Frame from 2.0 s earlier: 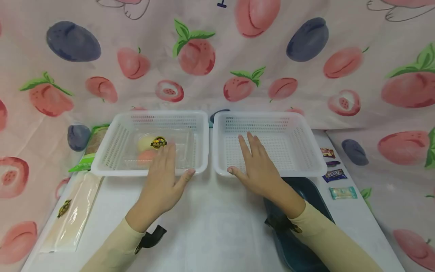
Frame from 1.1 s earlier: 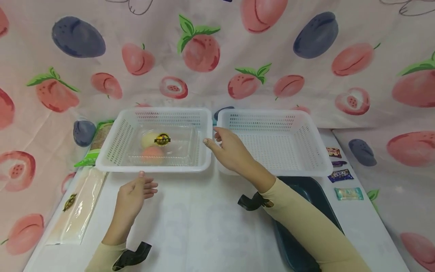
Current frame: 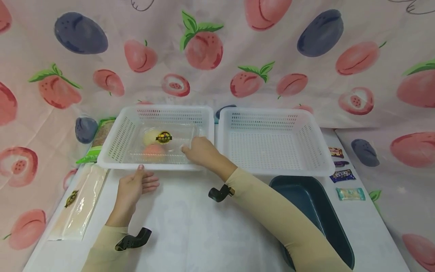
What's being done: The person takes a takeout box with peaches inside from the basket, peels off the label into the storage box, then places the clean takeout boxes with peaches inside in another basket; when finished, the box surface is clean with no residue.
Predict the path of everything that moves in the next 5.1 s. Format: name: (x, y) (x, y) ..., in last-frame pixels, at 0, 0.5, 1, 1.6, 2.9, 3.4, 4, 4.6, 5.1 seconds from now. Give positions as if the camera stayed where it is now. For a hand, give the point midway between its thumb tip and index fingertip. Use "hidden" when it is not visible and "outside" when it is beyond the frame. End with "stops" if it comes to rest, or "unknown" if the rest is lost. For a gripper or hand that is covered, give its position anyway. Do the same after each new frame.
clear plastic takeout box with peaches: (165, 143) (165, 143) (160, 141) (160, 140) (170, 135) (181, 141) (196, 169) (206, 197) (214, 211)
round black and gold label: (164, 138) (164, 137) (158, 136) (159, 136) (172, 127) (185, 135) (199, 161) (209, 190) (215, 205)
right hand: (188, 151) (187, 149) (184, 146) (186, 142) (208, 139) (224, 146) (239, 170) (248, 194) (252, 209)

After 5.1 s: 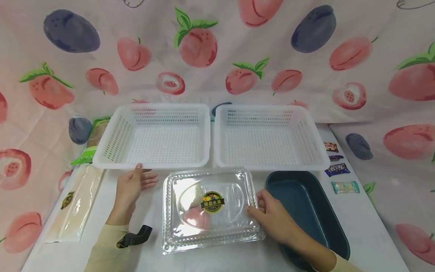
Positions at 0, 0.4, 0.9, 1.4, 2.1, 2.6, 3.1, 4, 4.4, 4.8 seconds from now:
left hand: (148, 166) (147, 166) (147, 166) (148, 169) (151, 188) (159, 199) (175, 209) (180, 212) stops
right hand: (250, 205) (251, 213) (251, 216) (250, 214) (255, 186) (231, 184) (219, 195) (219, 203) (218, 203) (221, 197)

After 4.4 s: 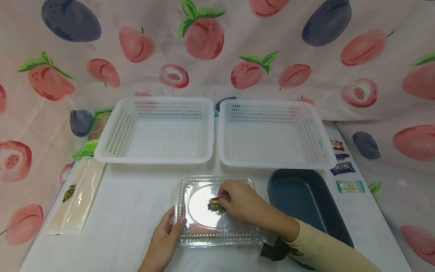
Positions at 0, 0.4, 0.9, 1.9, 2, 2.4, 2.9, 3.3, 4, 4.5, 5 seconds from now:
round black and gold label: (217, 205) (218, 199) (231, 192) (273, 184) (278, 184) (288, 188) (289, 197) (285, 204) stops
right hand: (222, 201) (224, 195) (237, 188) (278, 180) (283, 181) (293, 184) (293, 193) (290, 200) (289, 200) (290, 197) (289, 195)

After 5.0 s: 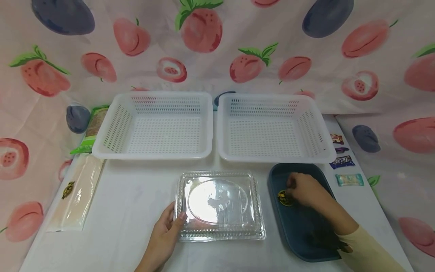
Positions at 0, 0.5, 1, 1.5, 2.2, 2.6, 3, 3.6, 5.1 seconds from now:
clear plastic takeout box with peaches: (218, 205) (218, 205) (219, 205) (219, 205) (218, 205) (217, 205) (220, 208) (223, 187) (266, 118)
right hand: (289, 190) (294, 176) (318, 155) (333, 147) (327, 150) stops

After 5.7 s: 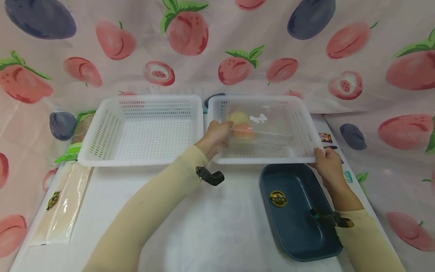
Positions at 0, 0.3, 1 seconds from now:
clear plastic takeout box with peaches: (260, 125) (257, 129) (258, 135)
left hand: (227, 123) (226, 125) (231, 134)

